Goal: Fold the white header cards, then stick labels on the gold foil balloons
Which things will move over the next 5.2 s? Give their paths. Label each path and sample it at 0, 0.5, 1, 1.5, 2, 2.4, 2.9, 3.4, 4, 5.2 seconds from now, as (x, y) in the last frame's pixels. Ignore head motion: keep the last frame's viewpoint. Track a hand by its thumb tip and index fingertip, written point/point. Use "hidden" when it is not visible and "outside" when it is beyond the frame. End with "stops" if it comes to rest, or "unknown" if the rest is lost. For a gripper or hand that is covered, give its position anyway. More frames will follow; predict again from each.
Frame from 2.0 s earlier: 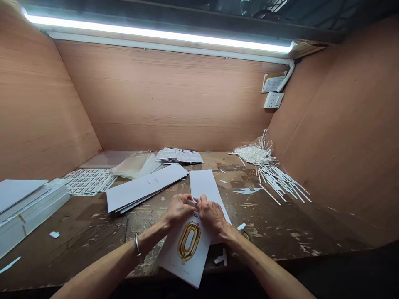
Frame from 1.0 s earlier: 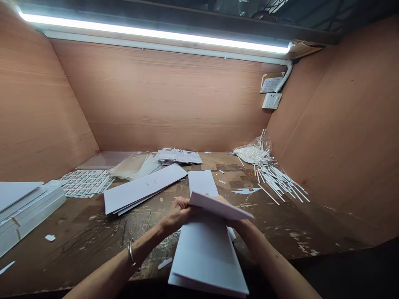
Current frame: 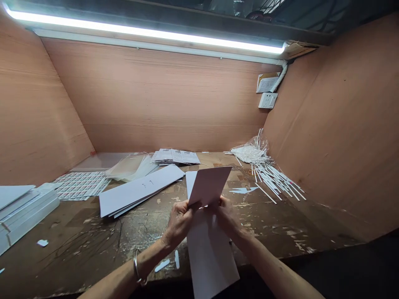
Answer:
bunch of white header cards: (209, 226) (207, 224) (211, 234) (201, 221) (206, 215) (185, 207) (143, 201) (144, 181) (142, 186) (142, 186)
left hand: (201, 203)/(203, 213) (198, 198)/(203, 199) (205, 207)/(210, 210) (197, 191)/(203, 194) (200, 186)/(204, 189) (185, 178)/(188, 184) (161, 174)/(156, 178) (158, 172)/(154, 172) (205, 238)/(205, 218) (194, 194)/(187, 196)
right hand: (206, 208)/(208, 205) (206, 213)/(206, 200) (205, 209)/(206, 202) (208, 210)/(205, 201) (204, 190)/(203, 187) (196, 185)/(195, 186) (159, 189)/(162, 184) (179, 193)/(180, 196) (223, 233)/(221, 233) (207, 214)/(207, 210)

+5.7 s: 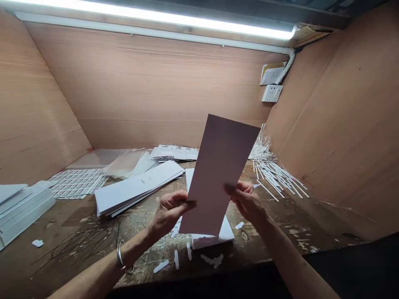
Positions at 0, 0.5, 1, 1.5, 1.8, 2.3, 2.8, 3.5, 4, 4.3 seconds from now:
bunch of white header cards: (216, 177) (208, 202) (196, 245) (186, 264) (183, 256) (184, 252) (209, 239) (236, 257) (213, 231) (212, 230)
left hand: (196, 204)/(196, 203) (205, 202)/(209, 196) (196, 210)/(197, 209) (194, 215)/(194, 213) (196, 217)/(194, 215) (194, 210)/(192, 211) (197, 200)/(203, 198) (206, 228)/(216, 221) (199, 194)/(204, 196) (200, 196)/(205, 196)
right hand: (228, 188)/(222, 181) (220, 195)/(215, 189) (210, 229)/(199, 213) (207, 250)/(195, 231) (219, 211)/(209, 202) (198, 200)/(198, 208) (209, 197)/(212, 208) (213, 205)/(215, 219) (218, 203)/(215, 198) (210, 205)/(212, 197)

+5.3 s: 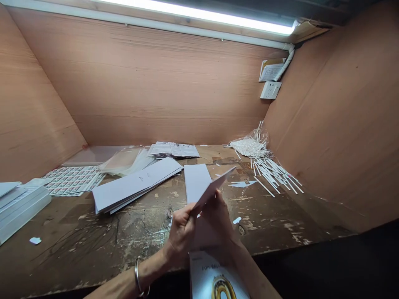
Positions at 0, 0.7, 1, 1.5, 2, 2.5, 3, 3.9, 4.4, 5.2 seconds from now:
bunch of white header cards: (211, 234) (205, 228) (205, 228) (204, 230) (180, 210) (168, 211) (190, 216) (192, 219) (204, 228) (216, 224)
left hand: (199, 206)/(203, 204) (192, 200)/(197, 198) (192, 203)/(198, 201) (197, 210)/(200, 206) (170, 185)/(170, 178) (160, 180)/(164, 172) (188, 196)/(179, 174) (191, 199)/(195, 200) (196, 210)/(201, 204) (200, 213)/(207, 205)

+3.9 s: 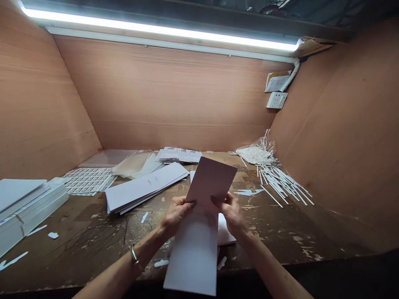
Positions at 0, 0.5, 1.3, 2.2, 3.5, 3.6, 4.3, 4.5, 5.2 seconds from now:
bunch of white header cards: (199, 223) (211, 233) (222, 230) (186, 217) (147, 182) stops
left hand: (198, 204)/(202, 205) (203, 214)/(208, 210) (207, 218)/(214, 211) (188, 195)/(186, 196) (119, 186)/(113, 182) (125, 192)/(122, 186) (184, 198)/(184, 198) (196, 201)/(194, 207) (199, 203)/(197, 208)
right hand: (212, 201)/(212, 194) (209, 210)/(210, 200) (213, 207)/(212, 205) (195, 204)/(193, 202) (179, 163)/(180, 165) (174, 169)/(177, 168) (226, 200)/(224, 205) (228, 206)/(228, 214) (224, 205)/(223, 211)

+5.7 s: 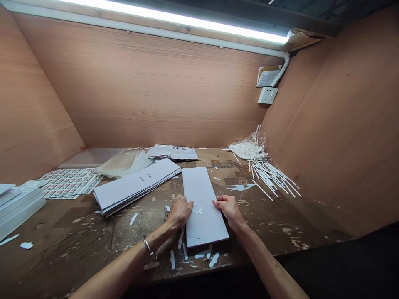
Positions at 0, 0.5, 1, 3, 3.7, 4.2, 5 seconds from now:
bunch of white header cards: (203, 205) (201, 204) (204, 195) (212, 194) (202, 213) (181, 253) (187, 248)
left hand: (191, 201)/(188, 206) (192, 200)/(189, 203) (198, 201)/(203, 199) unknown
right hand: (212, 201)/(213, 203) (208, 192)/(210, 188) (216, 199)/(214, 190) (233, 196)/(235, 183) (227, 185)/(218, 188) (207, 231)/(197, 217) (203, 193)/(199, 191)

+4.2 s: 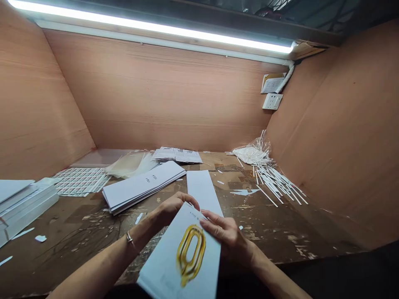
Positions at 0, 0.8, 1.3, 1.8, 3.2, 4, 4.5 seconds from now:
bunch of white header cards: (186, 253) (191, 249) (189, 239) (186, 245) (211, 235) (210, 225) (214, 238)
right hand: (211, 233)/(202, 219) (208, 195)/(204, 194) (207, 200)/(201, 199) (217, 225)/(208, 214) (209, 212)/(207, 209) (209, 214)/(208, 201) (207, 207)/(208, 207)

